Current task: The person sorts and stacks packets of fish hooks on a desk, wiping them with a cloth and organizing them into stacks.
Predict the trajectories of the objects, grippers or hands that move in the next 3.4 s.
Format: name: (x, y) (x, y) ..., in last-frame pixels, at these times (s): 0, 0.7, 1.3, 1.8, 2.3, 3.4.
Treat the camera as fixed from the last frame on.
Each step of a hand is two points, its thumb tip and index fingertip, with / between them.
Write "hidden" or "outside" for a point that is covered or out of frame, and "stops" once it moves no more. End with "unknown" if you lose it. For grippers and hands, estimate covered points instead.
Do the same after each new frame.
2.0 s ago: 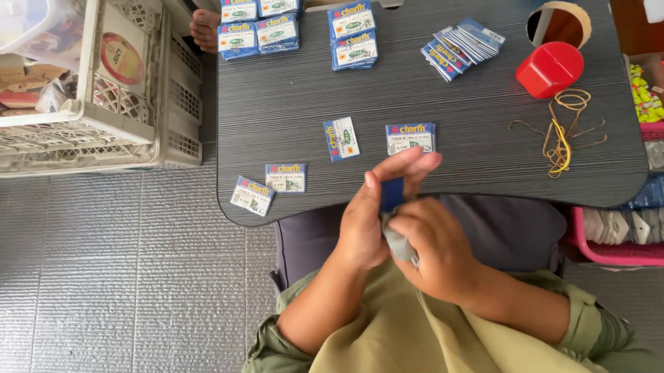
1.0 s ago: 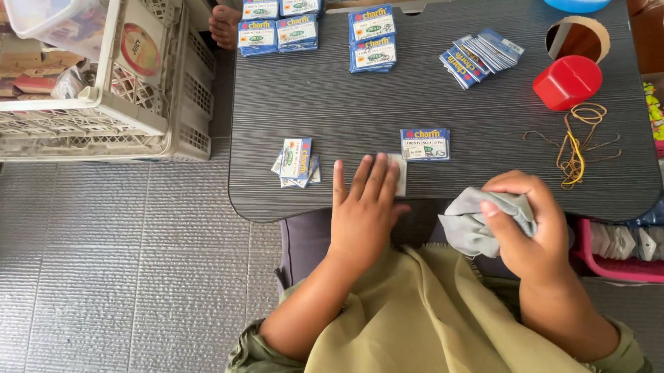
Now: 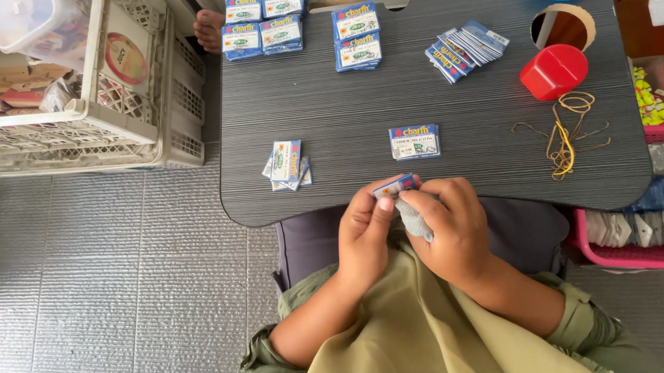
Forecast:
grey cloth: (413, 219) (498, 183) (480, 190) (468, 208) (500, 165) (415, 202)
blue and white fish hook packet: (395, 186) (419, 141) (440, 150) (429, 165) (442, 125) (442, 125)
blue and white fish hook packet: (414, 142) hidden hidden hidden (373, 133) hidden
left hand: (383, 198)/(392, 173) (410, 151)/(394, 127) (425, 153)/(430, 129) (415, 164)/(426, 147) (358, 147)/(356, 124) (387, 170)/(420, 131)
right hand: (414, 200)/(406, 191) (512, 159)/(518, 152) (487, 152)/(487, 136) (470, 161)/(465, 159) (507, 131)/(517, 113) (403, 199)/(409, 182)

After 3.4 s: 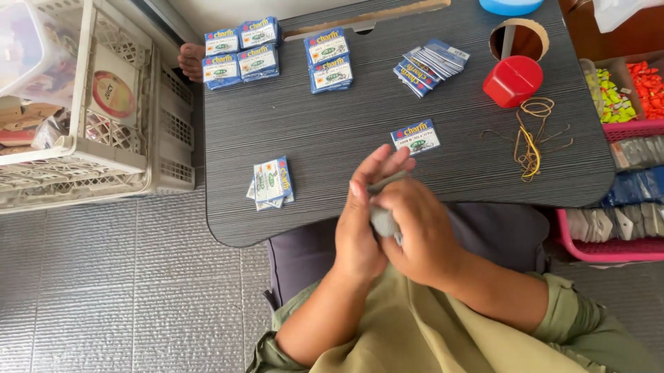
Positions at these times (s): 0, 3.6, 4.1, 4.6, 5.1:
grey cloth: (384, 212) hidden hidden (378, 236) (448, 135)
blue and white fish hook packet: (415, 138) (415, 138) (415, 138) (406, 134) (425, 165)
left hand: (353, 184)/(383, 145) (288, 196)/(187, 209) (387, 159)/(341, 140) (403, 142)/(400, 133) (422, 179)/(446, 152)

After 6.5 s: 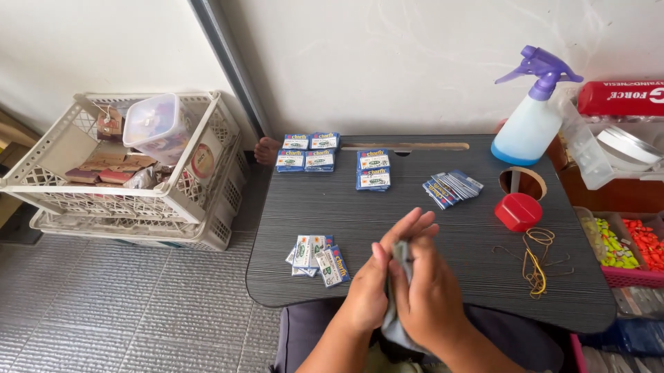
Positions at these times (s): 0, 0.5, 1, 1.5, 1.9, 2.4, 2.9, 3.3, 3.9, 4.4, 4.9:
grey cloth: (397, 290) (432, 229) (414, 250) stops
blue and white fish hook packet: hidden (306, 250) (248, 266) (281, 290) hidden hidden hidden hidden hidden hidden hidden
small stack of fish hook packets: hidden hidden hidden (299, 272) (249, 281) (266, 285) (288, 281) (255, 282) (321, 278) (360, 294) (407, 165)
left hand: (381, 251)/(414, 215) (306, 262)/(295, 227) (244, 264)/(234, 256) (266, 264)/(288, 244) (243, 277)/(234, 244) (250, 268)/(262, 253) (255, 262)/(280, 240) (254, 275)/(244, 253) (289, 260)/(324, 243) (319, 270)/(371, 240) (318, 238)/(346, 229)
right hand: (395, 274)/(404, 250) (422, 234)/(435, 218) (319, 281)/(323, 235) (301, 275)/(306, 246) (285, 277)/(288, 243) (329, 245)/(327, 233) (295, 286)/(282, 271) (299, 286)/(291, 246) (310, 312)/(313, 272) (369, 321)/(344, 269) (402, 189)/(403, 155)

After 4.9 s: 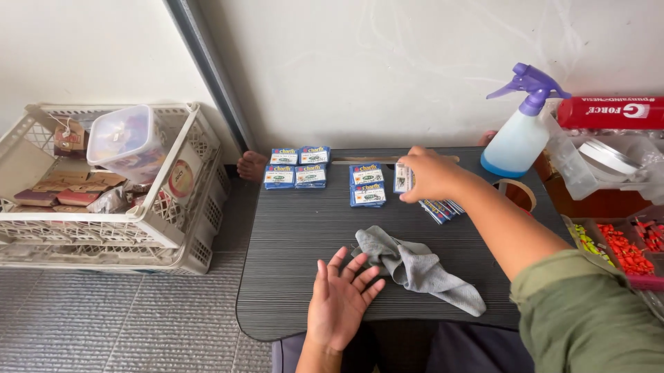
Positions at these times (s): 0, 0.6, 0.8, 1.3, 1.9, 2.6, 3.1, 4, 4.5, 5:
banded bundle of fish hook packets: (440, 209) (440, 209) (440, 209) (440, 209) (440, 209) (435, 204) (433, 196) (361, 270) (335, 259) (333, 268)
left hand: (319, 261)/(347, 248) (326, 260)/(343, 248) (327, 262)/(343, 248) (329, 264)/(344, 250) (329, 264)/(344, 250) (330, 264)/(345, 249) (332, 265)/(344, 250) (359, 276)/(348, 261) (337, 271)/(327, 264) (329, 272)/(335, 263)
right hand: (401, 203)/(399, 167) (399, 198)/(398, 156) (409, 182)/(416, 143) (460, 220)/(445, 178) (479, 198)/(450, 169) (436, 217)/(446, 201) (448, 212)/(443, 200) (474, 333)/(461, 322) (388, 338)/(390, 337) (424, 366)/(411, 364)

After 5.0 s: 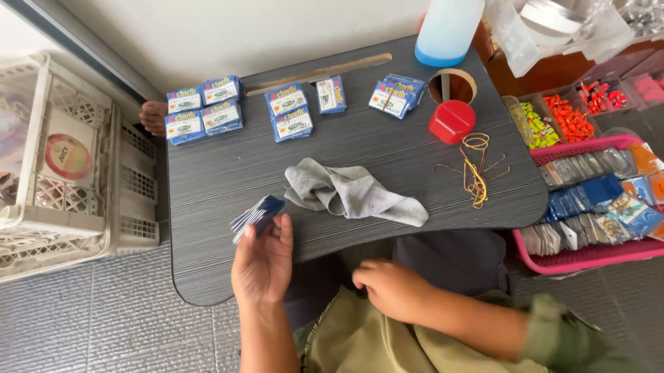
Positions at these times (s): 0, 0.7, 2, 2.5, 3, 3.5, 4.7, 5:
grey cloth: (353, 193) (353, 193) (358, 177) (335, 172) stops
banded bundle of fish hook packets: (257, 218) (250, 215) (292, 194) (335, 200) (340, 205) (340, 202) (312, 192) (307, 193)
small white tag: hidden (470, 200) (480, 169) stops
left hand: (250, 225)/(258, 211) (220, 223)/(250, 207) (289, 221)/(270, 188) (331, 222)/(312, 190) (333, 228)/(325, 214) (333, 226)/(314, 202) (308, 215)/(292, 187) (298, 213)/(287, 183)
right hand: (378, 282)/(365, 283) (486, 182)/(458, 174) (366, 176)/(373, 164) (349, 198)/(342, 171) (356, 196)/(351, 193) (361, 192)/(358, 185) (335, 193)/(335, 192) (332, 187)/(329, 169)

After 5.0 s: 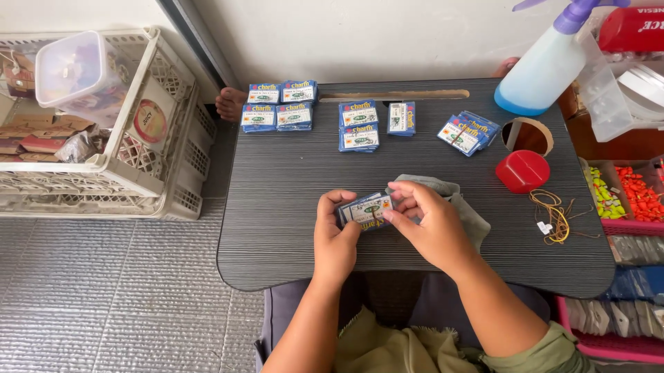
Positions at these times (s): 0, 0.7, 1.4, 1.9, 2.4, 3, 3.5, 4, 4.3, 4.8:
banded bundle of fish hook packets: (365, 211) (336, 208) stops
blue and white fish hook packet: (370, 212) (365, 190) (376, 217) (367, 229) (370, 232) (370, 225) stops
left hand: (351, 228)/(349, 197) (361, 199)/(360, 195) (374, 228)/(377, 223) (375, 238)/(367, 233) (372, 236)/(360, 246) (362, 227)/(357, 232) (363, 222)/(358, 230) (365, 223)/(358, 230) (358, 222)/(351, 229) (355, 221)/(349, 228)
right hand: (391, 212)/(392, 193) (380, 198)/(387, 190) (378, 232)/(385, 217) (386, 229)/(381, 222) (384, 231)/(380, 225) (392, 209)/(389, 203) (377, 218)/(374, 214) (387, 212)/(387, 209) (493, 203)/(492, 198) (558, 212)/(555, 202)

